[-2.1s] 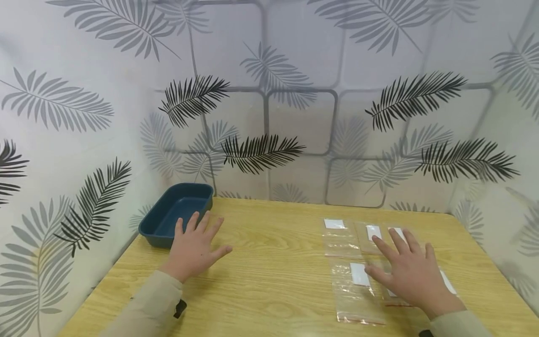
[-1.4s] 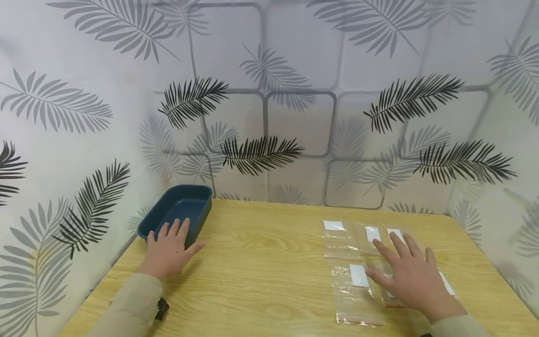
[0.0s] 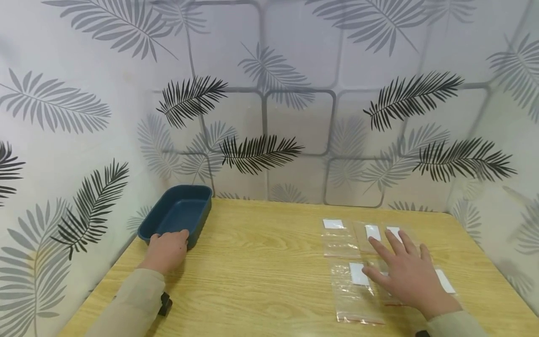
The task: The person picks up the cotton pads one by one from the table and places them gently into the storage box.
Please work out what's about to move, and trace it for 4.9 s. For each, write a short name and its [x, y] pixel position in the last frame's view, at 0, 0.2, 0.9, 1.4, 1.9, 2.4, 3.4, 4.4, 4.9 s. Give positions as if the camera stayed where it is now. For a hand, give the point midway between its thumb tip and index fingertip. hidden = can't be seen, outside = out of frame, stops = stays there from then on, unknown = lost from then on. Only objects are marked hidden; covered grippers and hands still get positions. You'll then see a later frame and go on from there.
dark blue storage box: [176, 216] [178, 218] [202, 225] [222, 228] [241, 231] [262, 233] [290, 245] stops
left hand: [196, 236] [201, 239] [225, 245] [245, 249] [262, 251] [282, 259] [299, 242] [263, 226] [264, 225]

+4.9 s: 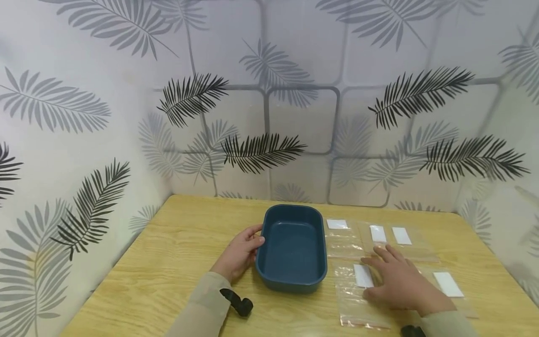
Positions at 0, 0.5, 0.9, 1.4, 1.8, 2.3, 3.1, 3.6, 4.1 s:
white cotton pad in large clear zip bag: [360, 294] [360, 295] [358, 299] [359, 299] [359, 299] [358, 299] [356, 294] [354, 268] [311, 238]
right hand: [355, 268] [356, 272] [356, 274] [354, 274] [355, 274] [355, 274] [357, 270] [354, 247] [318, 221]

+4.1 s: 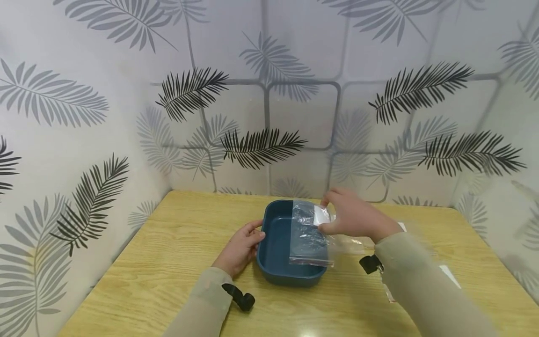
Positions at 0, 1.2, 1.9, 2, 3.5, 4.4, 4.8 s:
white cotton pad in large clear zip bag: [312, 233] [295, 253] stops
white cotton pad in clear zip bag: [345, 241] [345, 241] [345, 241] [345, 241] [344, 246] [349, 253] [349, 257]
right hand: [319, 216] [307, 217] [331, 211] [332, 213] [340, 231] [343, 238] [343, 242]

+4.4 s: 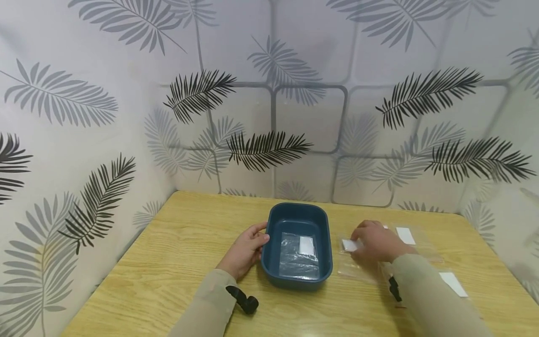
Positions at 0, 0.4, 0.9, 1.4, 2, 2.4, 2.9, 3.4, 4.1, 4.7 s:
white cotton pad in clear zip bag: [355, 257] [355, 261] [355, 254] [353, 229] [328, 225] [308, 229] [303, 235] [299, 254] stops
right hand: [347, 242] [348, 246] [348, 236] [347, 213] [328, 211] [309, 213] [302, 219] [305, 219] [327, 220] [352, 221]

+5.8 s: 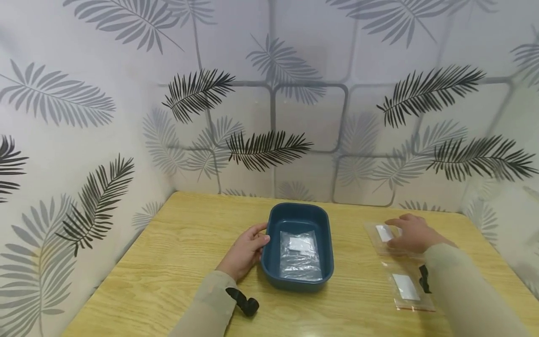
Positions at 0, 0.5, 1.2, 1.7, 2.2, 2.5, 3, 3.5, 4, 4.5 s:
white cotton pad in small clear zip bag: [384, 237] [383, 237] [384, 240] [384, 241] [381, 242] [377, 243] [368, 233] [350, 229] [326, 229] [309, 231]
right hand: [378, 229] [379, 230] [378, 233] [378, 236] [375, 237] [373, 238] [364, 227] [347, 223] [327, 222] [311, 223]

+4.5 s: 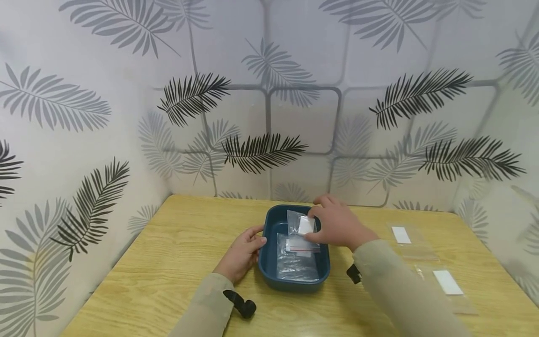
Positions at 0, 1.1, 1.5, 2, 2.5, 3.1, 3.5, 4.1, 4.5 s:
white cotton pad in small clear zip bag: [304, 231] [298, 242] stops
right hand: [307, 224] [309, 224] [316, 226] [334, 227] [362, 226] [392, 230] [391, 232] [385, 235] [383, 235]

